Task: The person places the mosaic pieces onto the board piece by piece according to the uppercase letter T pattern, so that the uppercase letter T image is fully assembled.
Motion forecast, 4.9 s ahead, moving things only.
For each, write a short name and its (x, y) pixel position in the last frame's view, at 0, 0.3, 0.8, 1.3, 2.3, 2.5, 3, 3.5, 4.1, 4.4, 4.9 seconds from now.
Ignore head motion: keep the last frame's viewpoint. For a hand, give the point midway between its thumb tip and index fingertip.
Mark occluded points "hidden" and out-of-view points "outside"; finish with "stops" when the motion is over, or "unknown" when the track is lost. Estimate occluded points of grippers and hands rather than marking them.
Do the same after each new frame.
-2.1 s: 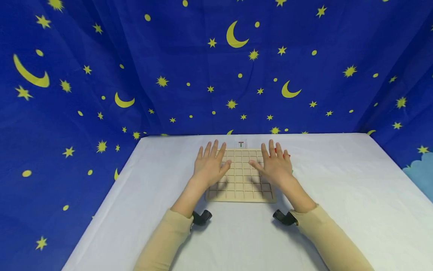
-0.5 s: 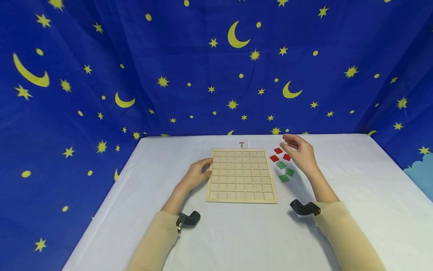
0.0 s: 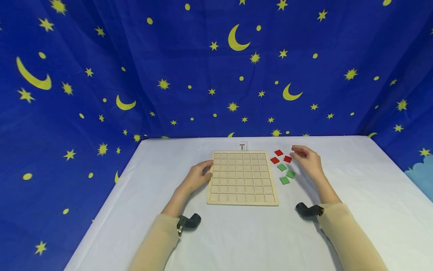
red square mosaic tile: (288, 159) (288, 159) (287, 159) (287, 159) (286, 149) (281, 146) (265, 146) (250, 148) (238, 150) (233, 153) (232, 159)
right hand: (290, 150) (289, 153) (288, 157) (288, 157) (287, 148) (282, 146) (265, 145) (249, 147) (237, 149) (233, 152) (231, 158)

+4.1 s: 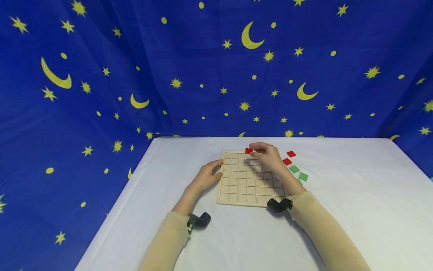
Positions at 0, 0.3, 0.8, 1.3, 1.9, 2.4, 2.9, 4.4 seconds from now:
red square mosaic tile: (249, 151) (244, 153) (243, 159) stops
right hand: (249, 150) (244, 152) (242, 158) (241, 160) (240, 158) (254, 143) (283, 139) (292, 152)

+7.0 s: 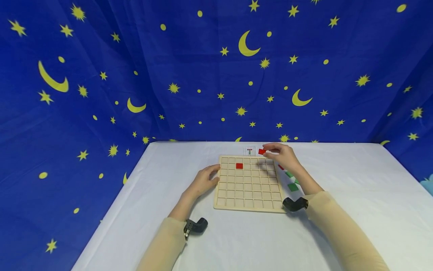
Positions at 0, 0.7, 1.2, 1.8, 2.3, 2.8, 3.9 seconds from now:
red square mosaic tile: (262, 151) (252, 155) (248, 161) (247, 165) stops
right hand: (262, 151) (252, 154) (248, 160) (246, 164) (246, 165) (248, 153) (288, 153)

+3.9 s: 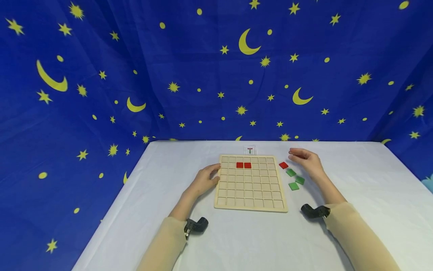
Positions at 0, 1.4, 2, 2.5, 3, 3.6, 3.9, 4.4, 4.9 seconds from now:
red square mosaic tile: (283, 165) (285, 164) (287, 160) (286, 150) (270, 150) (260, 152) (258, 156) (257, 162) (255, 165)
right hand: (289, 152) (284, 163) (288, 159) (286, 149) (270, 149) (259, 151) (257, 155) (256, 160) (255, 163)

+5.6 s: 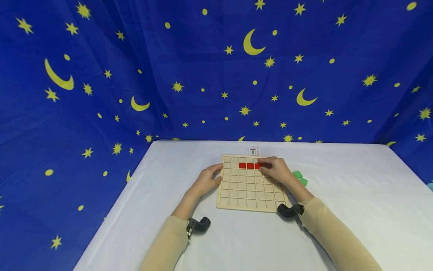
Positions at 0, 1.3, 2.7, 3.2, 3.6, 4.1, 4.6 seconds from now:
green square mosaic tile: (298, 175) (298, 175) (297, 174) (297, 174) (297, 173) (296, 174) (300, 166)
right hand: (257, 164) (298, 156) (297, 172) (298, 172) (298, 171) (298, 172) (301, 165)

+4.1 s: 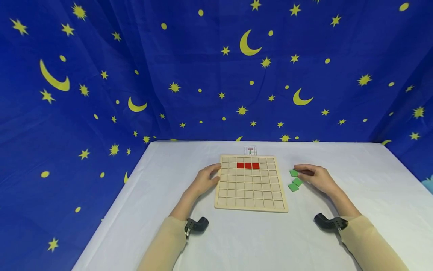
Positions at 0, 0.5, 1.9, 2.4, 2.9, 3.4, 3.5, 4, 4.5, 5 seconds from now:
green square mosaic tile: (294, 173) (297, 165) (258, 158) (252, 160) (250, 165) (248, 170) stops
right hand: (295, 171) (298, 164) (259, 156) (254, 159) (250, 164) (248, 169) (248, 169) (248, 171) (248, 170) (253, 160)

